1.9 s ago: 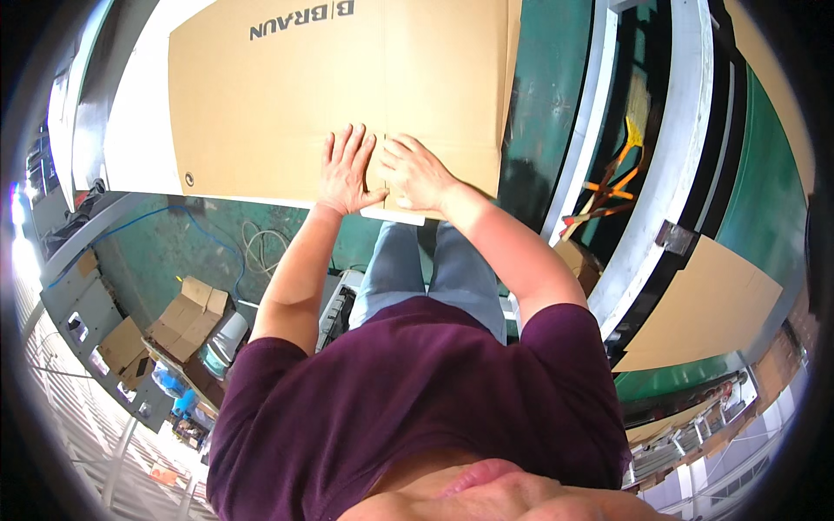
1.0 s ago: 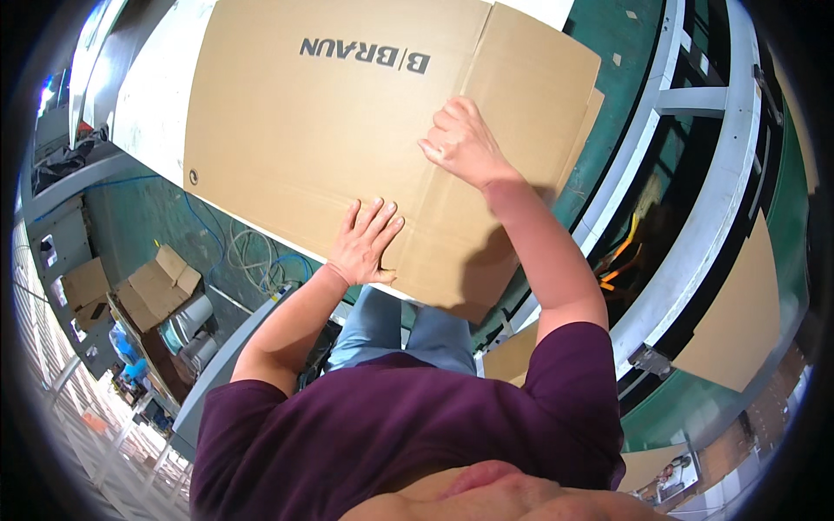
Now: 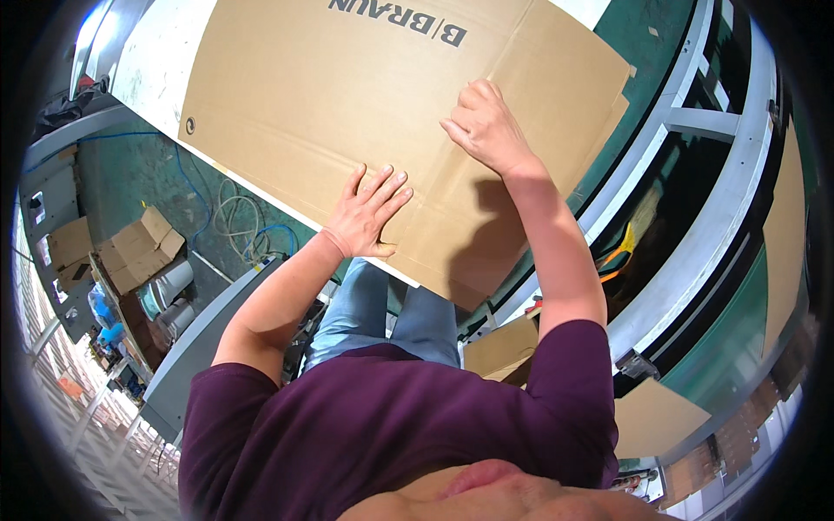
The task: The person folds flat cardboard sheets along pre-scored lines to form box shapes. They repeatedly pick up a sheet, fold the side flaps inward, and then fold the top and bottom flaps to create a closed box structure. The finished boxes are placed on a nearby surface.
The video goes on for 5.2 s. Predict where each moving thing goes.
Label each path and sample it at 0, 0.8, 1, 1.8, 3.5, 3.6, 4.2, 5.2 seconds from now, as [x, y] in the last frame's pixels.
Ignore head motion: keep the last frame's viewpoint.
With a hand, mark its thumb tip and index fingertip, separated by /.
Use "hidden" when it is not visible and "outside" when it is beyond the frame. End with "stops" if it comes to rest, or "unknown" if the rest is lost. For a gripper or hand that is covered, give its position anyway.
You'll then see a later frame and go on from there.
B|BRAUN printed cardboard box blank: [397, 107] [439, 112] [437, 112] [414, 102] [396, 123] [390, 120] [379, 132] [395, 109]
left hand: [393, 247]/[410, 189] [398, 97]/[389, 52] [395, 100]/[386, 55] [408, 106]/[396, 57] [417, 93]/[401, 52] [412, 138]/[412, 99] [397, 249]/[416, 230] [393, 251]/[413, 231]
right hand: [448, 128]/[464, 128] [443, 142]/[456, 143] [447, 133]/[461, 135] [478, 101]/[493, 104] [431, 171]/[439, 154] [482, 134]/[502, 108] [550, 115]/[599, 113] [585, 171]/[580, 183]

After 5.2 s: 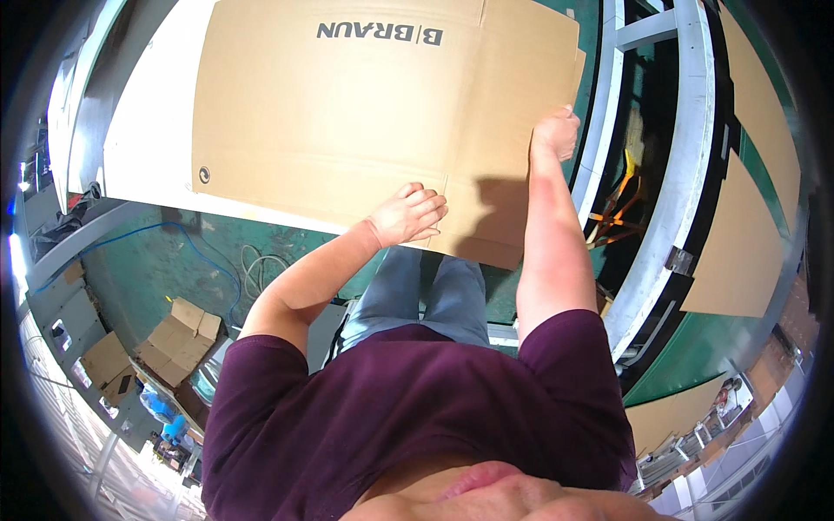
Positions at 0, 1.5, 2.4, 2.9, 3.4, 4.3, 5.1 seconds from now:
B|BRAUN printed cardboard box blank: [391, 111] [375, 110] [349, 111] [347, 107] [346, 109] [354, 95] [366, 103]
left hand: [433, 233]/[445, 208] [322, 127]/[309, 99] [423, 220]/[425, 210] [432, 219]/[429, 215] [420, 222]/[421, 212] [423, 213]/[429, 191] [404, 228]/[413, 212]
right hand: [566, 106]/[566, 119] [545, 94]/[566, 100] [450, 209]/[458, 200] [471, 192]/[487, 181] [448, 246]/[457, 234] [453, 198]/[450, 175] [438, 234]/[432, 210]

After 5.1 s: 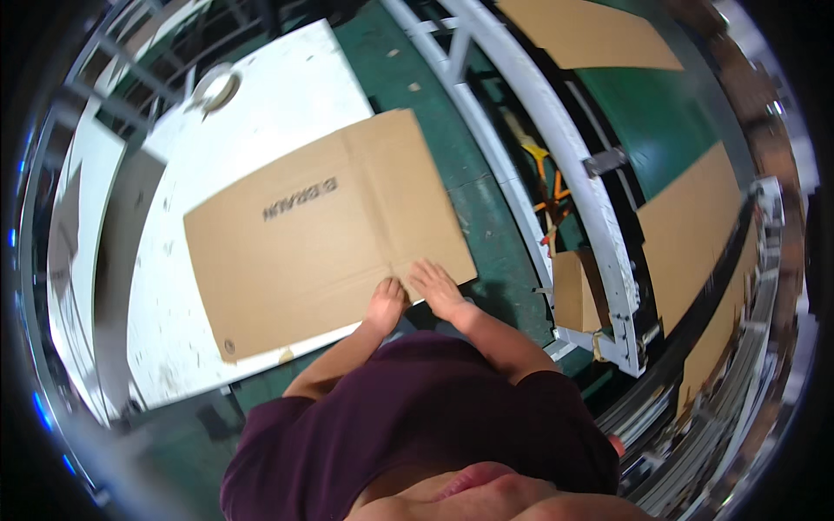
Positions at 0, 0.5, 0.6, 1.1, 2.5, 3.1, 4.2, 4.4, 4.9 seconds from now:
B|BRAUN printed cardboard box blank: [326, 234] [332, 233] [331, 231] [339, 229] [232, 271] hidden hidden hidden hidden
B|BRAUN printed cardboard box blank: [688, 234] [688, 239] [684, 236] [670, 192] [439, 186] [325, 255] [334, 254] [329, 260] [333, 261]
left hand: [403, 303]/[401, 288] [371, 301]/[370, 291] [366, 298]/[363, 288] [379, 295]/[374, 282] [408, 310]/[398, 296] [398, 374]/[393, 367] [419, 306]/[410, 286] stops
right hand: [427, 290]/[412, 278] [639, 309]/[657, 310] [646, 329]/[660, 334] [629, 231]/[622, 222] [416, 266]/[409, 256] [327, 345]/[326, 361] [442, 225]/[427, 201] [395, 253]/[389, 226] [401, 260]/[397, 229]

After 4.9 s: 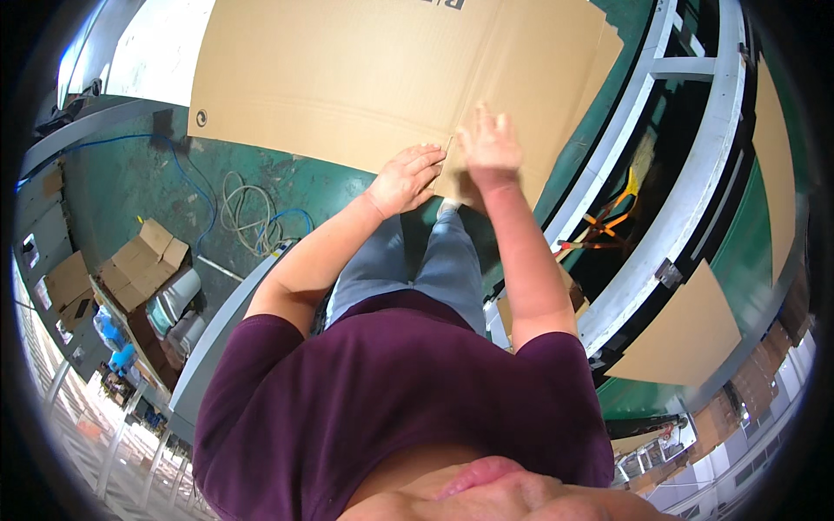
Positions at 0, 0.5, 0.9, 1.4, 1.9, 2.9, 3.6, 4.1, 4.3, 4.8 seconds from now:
B|BRAUN printed cardboard box blank: [397, 68] [394, 65] [432, 47] [433, 46] [430, 46] [401, 38] hidden hidden hidden hidden
B|BRAUN printed cardboard box blank: hidden [630, 439] [630, 439] [647, 419] [771, 401] [760, 300] [286, 70] [340, 77] [366, 118] [470, 123]
left hand: [430, 191]/[439, 168] [425, 188]/[442, 161] [424, 177]/[440, 159] [391, 164]/[408, 143] [399, 154]/[414, 136] [421, 173]/[435, 153] [417, 196]/[426, 187] [364, 189]/[367, 174] [428, 191]/[439, 177] [443, 193]/[448, 186]
right hand: [462, 134]/[490, 105] [530, 140]/[566, 135] [527, 153]/[548, 149] [625, 341]/[644, 348] [713, 380]/[723, 380] [653, 234]/[661, 226] [350, 137]/[329, 145] [389, 141]/[370, 152] [445, 195]/[435, 205] [620, 204]/[630, 200]

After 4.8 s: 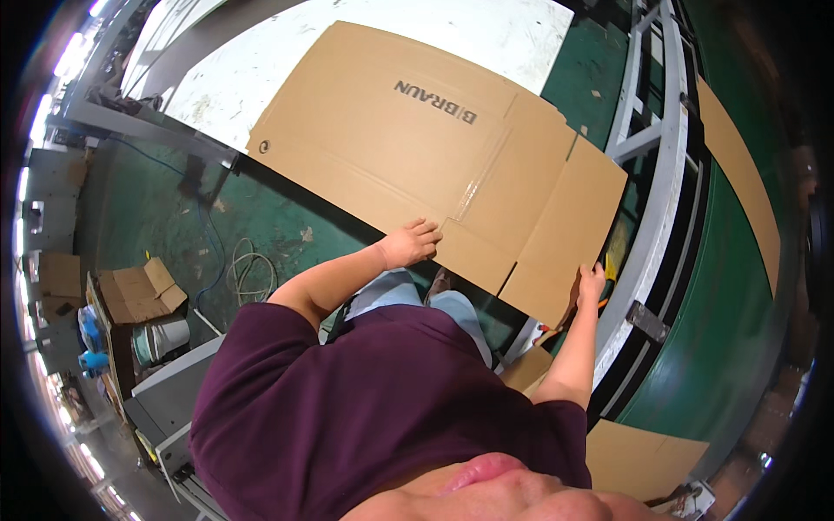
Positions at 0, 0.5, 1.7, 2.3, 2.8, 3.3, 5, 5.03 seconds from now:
B|BRAUN printed cardboard box blank: [437, 163] [404, 143] [440, 157] [382, 135] [375, 135] [389, 139] [450, 146] [452, 145]
left hand: [427, 254]/[431, 248] [425, 256]/[430, 247] [408, 253]/[426, 202] [436, 264]/[446, 254] [439, 265]/[438, 262] [430, 260]/[433, 253] [407, 243]/[422, 228] [405, 243]/[420, 228]
right hand: [583, 265]/[593, 262] [471, 181]/[478, 177] [427, 224]/[431, 217] [470, 237]/[494, 223] [484, 239]/[507, 224] [483, 243]/[508, 229] [626, 319]/[646, 314] [642, 339]/[661, 333]

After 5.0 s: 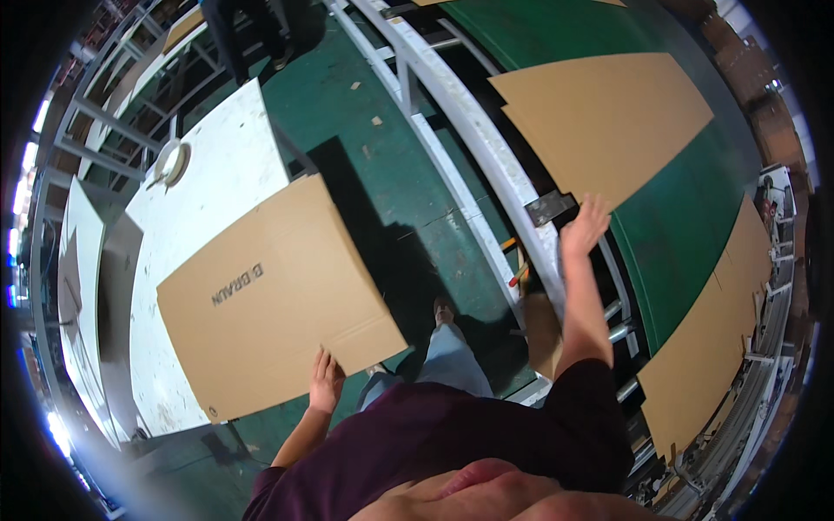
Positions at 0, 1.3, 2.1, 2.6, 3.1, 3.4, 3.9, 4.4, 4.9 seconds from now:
B|BRAUN printed cardboard box blank: [276, 302] [269, 307] [182, 352] hidden hidden hidden hidden hidden hidden
B|BRAUN printed cardboard box blank: [606, 126] [469, 62] [263, 328] [261, 330] [262, 324] [288, 313] [255, 337] [258, 335] [256, 341]
left hand: [339, 375]/[334, 358] [337, 379]/[332, 363] [362, 363]/[358, 350] [364, 400]/[363, 386] [349, 373]/[348, 356] [357, 368]/[353, 357] [358, 373]/[356, 360] [360, 372]/[355, 363] [356, 368]/[347, 359]
right hand: [578, 220]/[587, 196] [511, 108]/[514, 113] [347, 362]/[338, 345] [312, 386]/[311, 389] [351, 402]/[359, 404] [456, 229]/[471, 203] [329, 295]/[324, 282] [325, 309]/[321, 287] [357, 368]/[334, 350]

